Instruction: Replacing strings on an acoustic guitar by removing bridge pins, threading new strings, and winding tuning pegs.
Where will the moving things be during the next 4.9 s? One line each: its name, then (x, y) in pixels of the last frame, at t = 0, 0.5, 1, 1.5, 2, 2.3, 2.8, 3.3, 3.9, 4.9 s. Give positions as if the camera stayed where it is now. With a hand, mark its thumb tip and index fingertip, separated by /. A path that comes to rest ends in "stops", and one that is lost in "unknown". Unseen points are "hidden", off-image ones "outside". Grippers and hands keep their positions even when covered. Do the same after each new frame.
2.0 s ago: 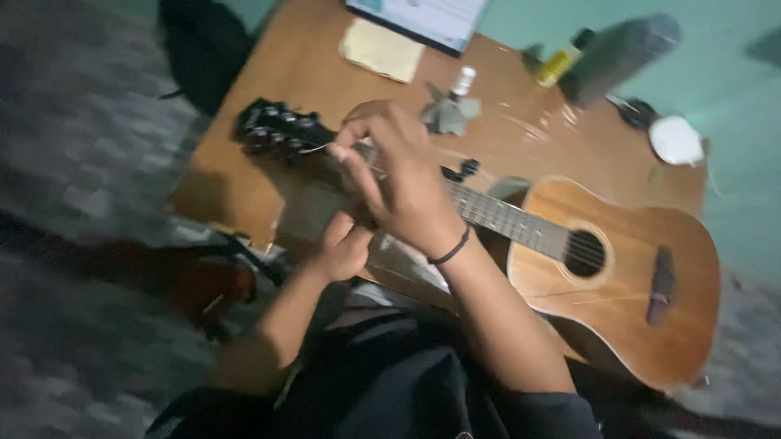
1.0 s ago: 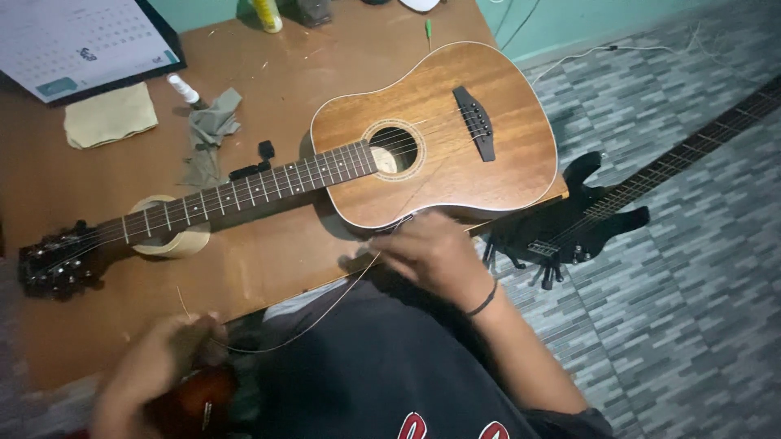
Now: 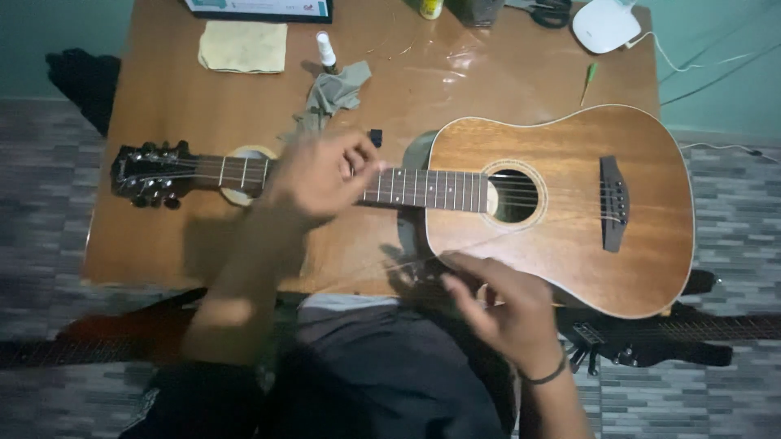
small green screwdriver: (589, 79) (589, 79) (589, 79) (586, 52) (706, 242) (611, 322) (606, 236) (614, 229) stops
left hand: (372, 171)/(373, 165) (463, 191)/(471, 149) (467, 187)/(473, 138) (466, 192)/(475, 139) (522, 227)/(523, 194) (635, 352)/(647, 332) (606, 260)/(615, 238) (624, 238)/(622, 222) (623, 238)/(609, 231) (615, 224)/(598, 232)
right hand: (446, 285)/(447, 258) (471, 178)/(483, 141) (602, 70)/(616, 70) (585, 62)/(596, 39) (703, 237)/(723, 239) (611, 323)/(621, 318) (649, 251)/(653, 246) (641, 237)/(646, 228) (626, 236)/(624, 211) (620, 243)/(617, 215)

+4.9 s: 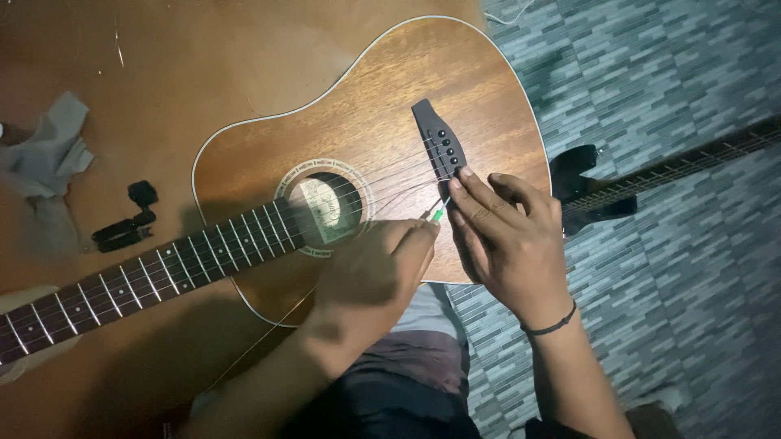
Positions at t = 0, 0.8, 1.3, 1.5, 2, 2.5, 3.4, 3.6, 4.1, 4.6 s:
small green screwdriver: (441, 211) (435, 209) (434, 201) (435, 198) (435, 199) (436, 200) (435, 195) (435, 196) (433, 202) (428, 203)
left hand: (430, 222)/(420, 236) (419, 237)/(425, 249) (417, 236)/(419, 226) (424, 219)/(427, 241) (420, 243)/(422, 223) (419, 238)/(420, 230) (422, 228)/(424, 220) (418, 224)/(420, 225) (418, 237)/(417, 233) (409, 231)/(418, 243)
right hand: (463, 214)/(447, 183) (451, 226)/(440, 200) (453, 228)/(443, 193) (450, 228)/(444, 193) (450, 225)/(444, 192) (450, 226)/(446, 192) (451, 227)/(447, 190) (450, 225)/(446, 191) stops

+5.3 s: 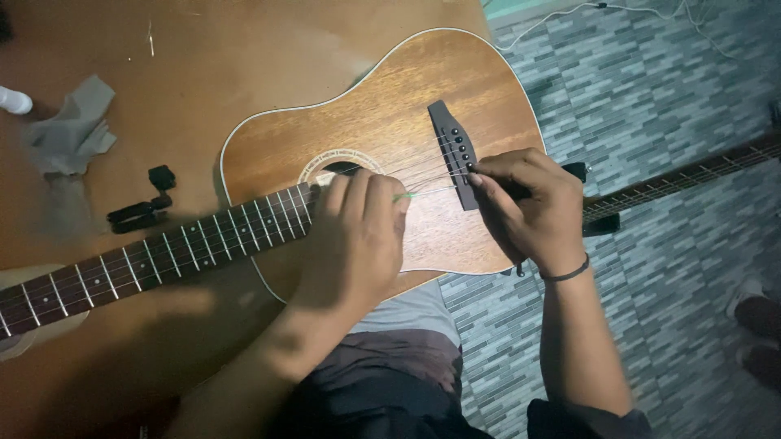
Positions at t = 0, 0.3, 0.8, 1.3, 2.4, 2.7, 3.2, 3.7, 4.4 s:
bronze guitar string: (433, 180) (433, 180) (445, 183) (443, 183) (56, 218) (11, 199) outside outside outside
small green screwdriver: (412, 194) (440, 197) (440, 200) (429, 210) (145, 204) (153, 189) (134, 188) (129, 96) (186, 154)
black bridge pin: (471, 168) (478, 165) (471, 170) (492, 164) (252, 72) (243, 72) stops
left hand: (406, 200)/(399, 197) (431, 206)/(415, 199) (416, 192)/(418, 202) (426, 199)/(410, 219) (157, 230)/(142, 238) (134, 220)/(131, 230) (118, 220)/(108, 200) (77, 273)/(94, 256) outside
right hand: (473, 174)/(471, 163) (495, 164)/(498, 161) (472, 184)/(472, 172) (495, 177)/(491, 168) (205, 95)/(198, 55) (71, 77)/(106, 96) (57, 177)/(78, 185) (120, 92)/(138, 81) outside

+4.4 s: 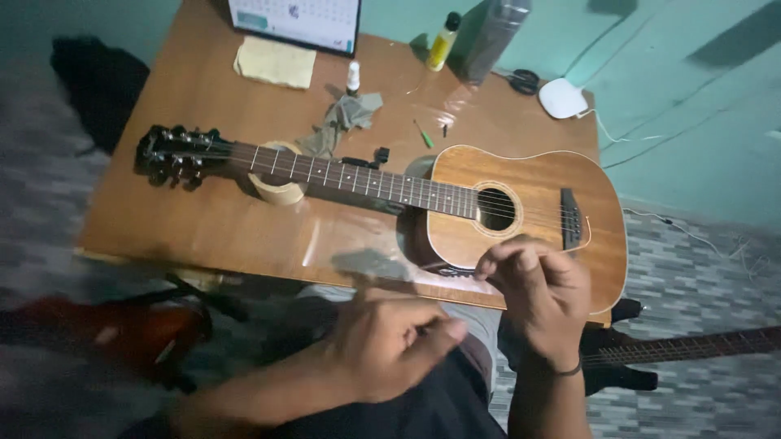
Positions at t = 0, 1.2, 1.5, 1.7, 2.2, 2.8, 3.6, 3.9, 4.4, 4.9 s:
bronze guitar string: (500, 262) (501, 328) (482, 323) (469, 317) (463, 282) (456, 264) (444, 320) (439, 318) (454, 329) (464, 307)
left hand: (461, 327)/(441, 343) (482, 343)/(431, 387) (489, 386)/(450, 367) (467, 339)/(435, 341) (467, 320)/(454, 309) (395, 272)/(407, 267) (436, 393)/(453, 382) (421, 356)/(452, 369) (464, 347)/(455, 327) (433, 320)/(436, 300)
right hand: (523, 256)/(497, 256) (513, 311)/(492, 274) (516, 304)/(503, 271) (490, 307)/(476, 286) (485, 289)/(469, 287) (519, 268)/(510, 270) (519, 291)/(505, 290) (517, 291)/(507, 288) (500, 287)/(493, 285) (519, 280)/(518, 283)

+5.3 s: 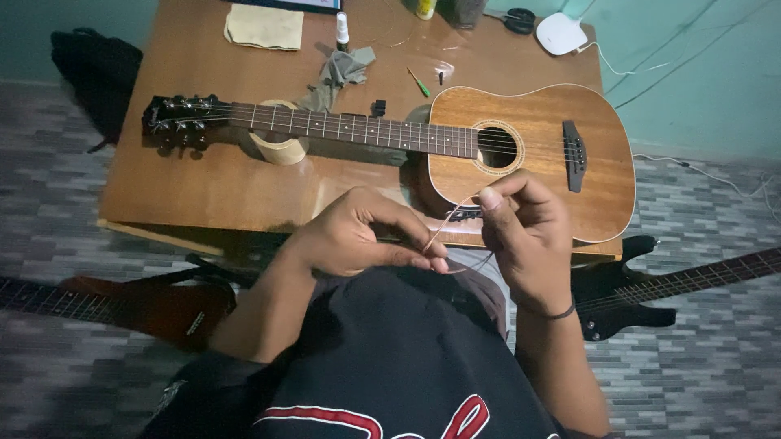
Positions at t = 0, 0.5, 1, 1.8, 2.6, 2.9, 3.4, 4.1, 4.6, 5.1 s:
bronze guitar string: (461, 232) (458, 226) (459, 230) (443, 223) (433, 199) (451, 198) (446, 197) (458, 206) (444, 190) (463, 190)
left hand: (433, 271)/(439, 261) (422, 240)/(440, 228) (412, 222)/(432, 218) (420, 188)/(452, 179) (410, 161)/(417, 177) (424, 171)/(431, 187) (417, 164)/(422, 177) (429, 177)/(432, 192) (409, 161)/(411, 171) (424, 177)/(426, 189)
right hand: (483, 192)/(478, 199) (503, 186)/(499, 192) (514, 188)/(514, 191) (478, 191)/(477, 192) (522, 216)/(520, 217) (502, 198)/(506, 200) (492, 206)/(485, 183) (492, 197)/(491, 193) (502, 207)/(489, 212) (519, 194)/(523, 195)

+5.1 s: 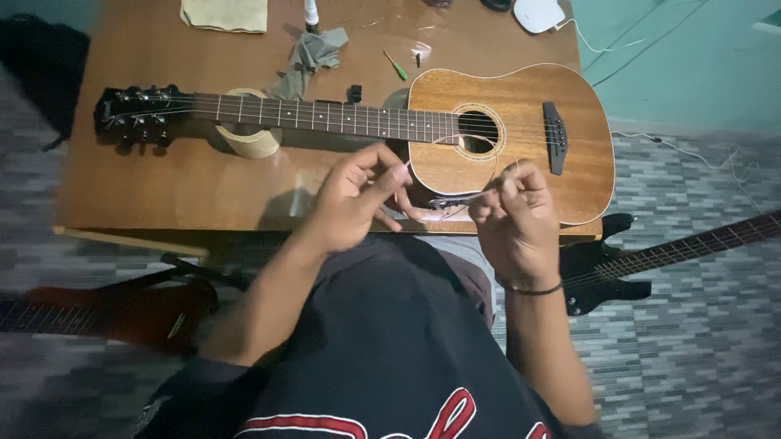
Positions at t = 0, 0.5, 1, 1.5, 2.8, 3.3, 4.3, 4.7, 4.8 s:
bronze guitar string: (447, 179) (443, 174) (432, 181) (428, 160) (446, 198) (419, 200) (422, 200) (398, 168) (406, 147)
left hand: (406, 168)/(408, 180) (404, 164)/(406, 178) (392, 160)/(392, 172) (387, 147)/(393, 158) (438, 186)/(439, 196) (442, 186)/(440, 182) (424, 171)/(423, 171) (404, 161)/(404, 171) (411, 144)/(413, 151)
right hand: (504, 181)/(507, 182) (493, 186)/(497, 168) (479, 202)/(481, 212) (439, 240)/(441, 209) (453, 204)/(457, 208) (426, 210)/(431, 206) (452, 200)/(464, 194) (502, 269)/(506, 276) (501, 282)/(502, 288)

